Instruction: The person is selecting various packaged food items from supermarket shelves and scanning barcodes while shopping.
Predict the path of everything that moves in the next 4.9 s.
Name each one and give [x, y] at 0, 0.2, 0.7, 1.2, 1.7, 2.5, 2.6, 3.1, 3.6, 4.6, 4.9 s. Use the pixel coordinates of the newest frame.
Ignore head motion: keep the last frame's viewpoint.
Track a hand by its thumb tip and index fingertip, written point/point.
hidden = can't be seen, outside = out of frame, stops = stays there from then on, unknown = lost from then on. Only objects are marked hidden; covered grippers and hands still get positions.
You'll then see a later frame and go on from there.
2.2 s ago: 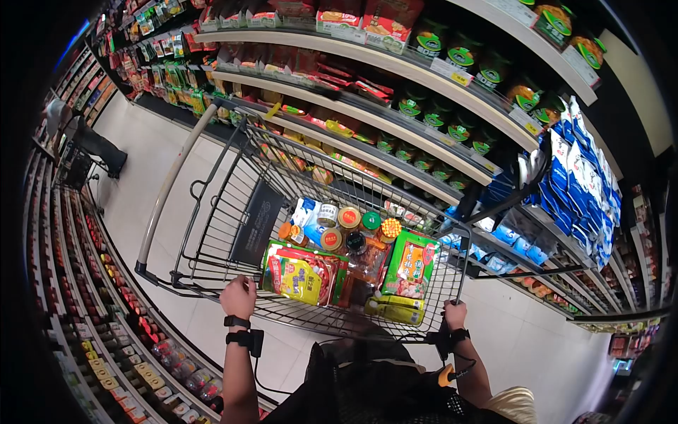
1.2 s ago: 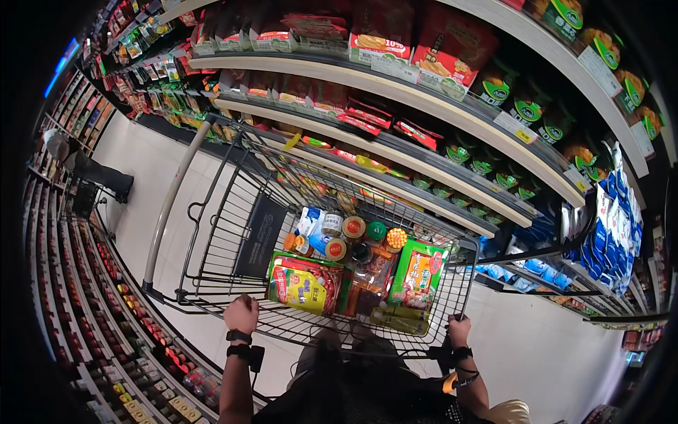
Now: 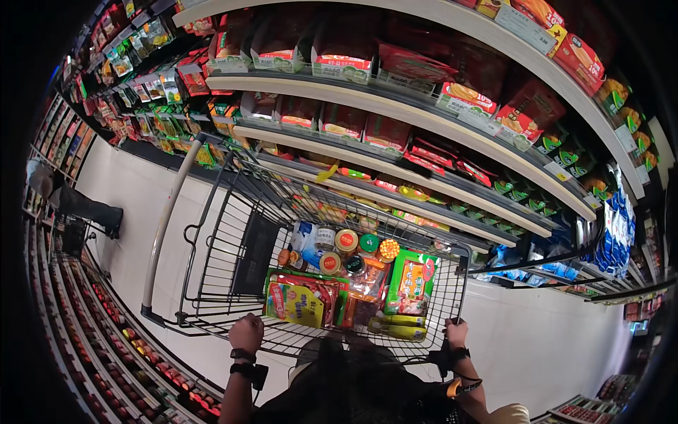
metal shopping cart: [312, 254] [310, 252] [281, 239] stops
yellow-orange multipack of pickled mustard: [413, 193] [413, 193] [413, 193] [413, 193] [413, 193] [413, 193] [413, 193] [391, 187] [370, 181] [357, 182] [355, 180]
left hand: [259, 318]/[256, 320] [253, 311]/[249, 314] [235, 303]/[233, 305] [231, 294]/[229, 296] [227, 293]/[225, 295] [209, 270]/[206, 275] [209, 273]/[206, 277] [197, 258]/[193, 260] [193, 254]/[190, 258] stops
right hand: [447, 317]/[447, 320] [443, 312]/[444, 316] [429, 309]/[431, 312] [424, 307]/[427, 309] [421, 307]/[423, 309] [393, 287]/[412, 285] [397, 262]/[412, 259] [324, 169]/[337, 158] [327, 158]/[332, 156] [332, 167]/[337, 164] [336, 162]/[340, 162]

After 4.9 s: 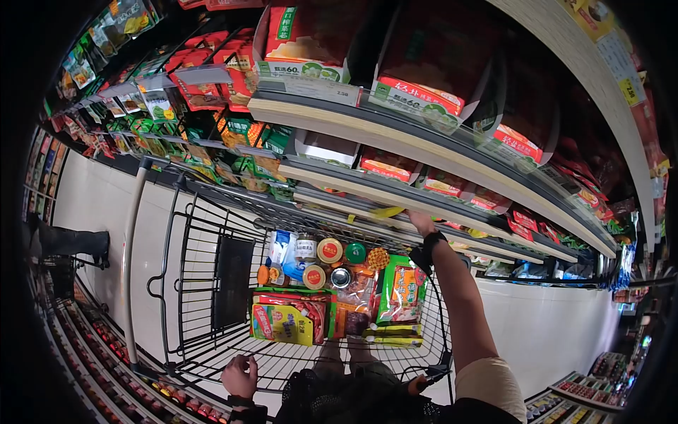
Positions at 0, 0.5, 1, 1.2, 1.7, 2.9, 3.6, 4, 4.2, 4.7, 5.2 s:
yellow-orange multipack of pickled mustard: [405, 212] [394, 209] [392, 211] [397, 216] [417, 223] [383, 286] [384, 309] [402, 306] [410, 305] [420, 307] [424, 320]
left hand: [251, 357]/[248, 360] [249, 357]/[245, 361] [249, 358]/[246, 363] [247, 360]/[244, 363] [248, 368]/[246, 372] [351, 381]/[405, 331] [387, 387]/[398, 352] [388, 387]/[397, 355] [394, 391]/[407, 358] [405, 392]/[417, 357] [416, 394]/[425, 356]
right hand: [402, 205]/[402, 202] [397, 208]/[401, 206] [399, 222]/[397, 224] [409, 221]/[407, 224] [437, 241]/[436, 246] outside [435, 413]/[434, 352] [453, 345]/[423, 330] [460, 342]/[429, 328] [464, 341]/[432, 329] unknown

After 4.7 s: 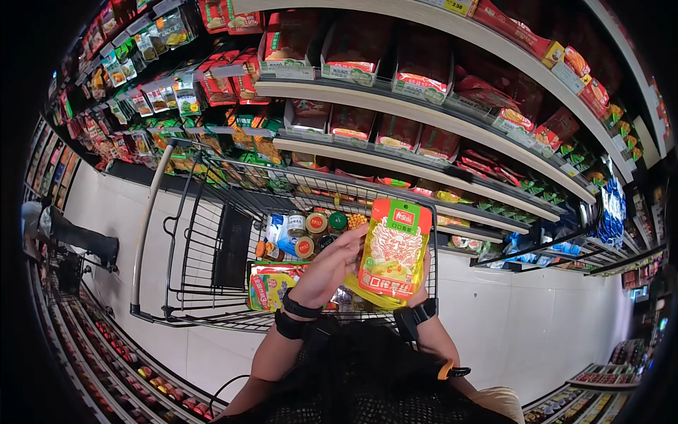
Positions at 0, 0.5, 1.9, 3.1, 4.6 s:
yellow-orange multipack of pickled mustard: [394, 250] [398, 251] [375, 249] [357, 260] [334, 265]
left hand: [354, 243]/[367, 226] [363, 245]/[373, 225] [372, 260]/[360, 221] [280, 268]/[287, 264] [254, 304]/[250, 311]

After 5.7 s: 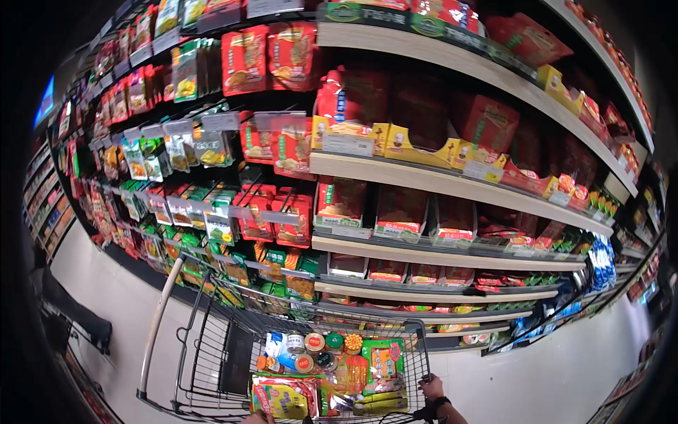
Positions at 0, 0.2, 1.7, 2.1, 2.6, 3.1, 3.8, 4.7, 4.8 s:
metal shopping cart: [295, 355] [288, 357] [213, 332] [198, 329] [187, 320] [168, 307] [156, 295] [160, 288] [160, 288]
left hand: [274, 418]/[266, 419] [264, 417]/[258, 419] [186, 384]/[184, 386] [168, 374]/[167, 378] [152, 361]/[152, 365] [139, 348]/[139, 350] [131, 333]/[130, 337] stops
right hand: [418, 379]/[422, 378] [415, 380]/[418, 378] [354, 387]/[357, 386] [330, 389]/[334, 388] [308, 384]/[311, 384] [282, 377]/[285, 375] [261, 359]/[262, 358] [258, 347]/[260, 346] [258, 346]/[260, 346]

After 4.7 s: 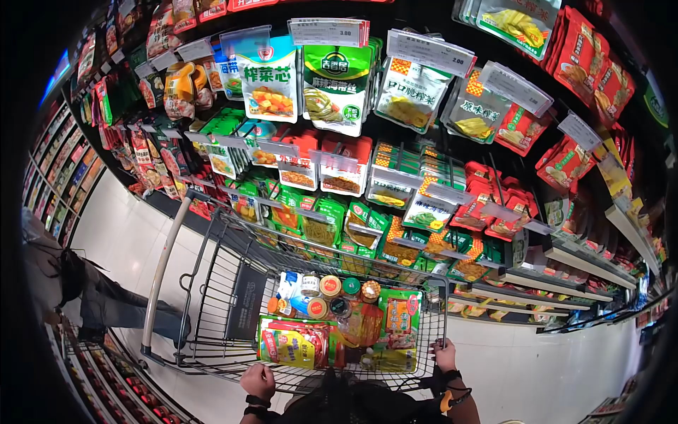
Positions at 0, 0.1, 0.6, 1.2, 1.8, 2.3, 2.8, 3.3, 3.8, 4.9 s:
red and white pickled vegetable pouch: [298, 166] [298, 166] [298, 166] [298, 166] [298, 166] [298, 166] [298, 166] [298, 166] [298, 166] [282, 177]
left hand: [266, 366]/[265, 372] [266, 365]/[264, 371] [266, 365]/[264, 371] [264, 365]/[263, 371] [265, 365]/[263, 370] [265, 366]/[263, 372] [258, 365]/[257, 370] [232, 348]/[230, 354] [213, 330]/[211, 336] [202, 327]/[201, 332]
right hand: [434, 342]/[435, 340] [434, 341]/[436, 340] [435, 342]/[436, 342] [433, 344]/[435, 341] [434, 343]/[436, 341] [434, 343]/[435, 341] [429, 344]/[432, 342] [400, 339]/[414, 330] [321, 202]/[333, 189] [283, 176]/[291, 172]

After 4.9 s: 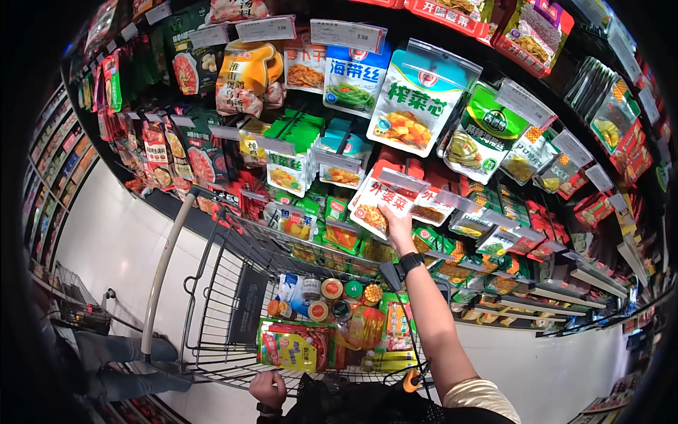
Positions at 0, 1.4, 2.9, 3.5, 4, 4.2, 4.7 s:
red and white pickled vegetable pouch: [383, 204] [399, 314] [463, 318] [462, 321] [460, 325] [461, 326] [427, 325]
red and white pickled vegetable pouch: [371, 193] [374, 309] [349, 305] [358, 306] [362, 310] [367, 311] [381, 308]
left hand: [275, 372]/[275, 377] [372, 323]/[380, 309] [368, 302]/[372, 321] [379, 308]/[376, 327] [384, 318]/[379, 333] [388, 322]/[383, 336] [379, 309]/[381, 310]
right hand: [381, 202]/[385, 196] [399, 323]/[396, 305] [447, 306]/[434, 313] [448, 311]/[437, 326] [446, 318]/[437, 332] [446, 318]/[436, 332] [444, 306]/[427, 310]

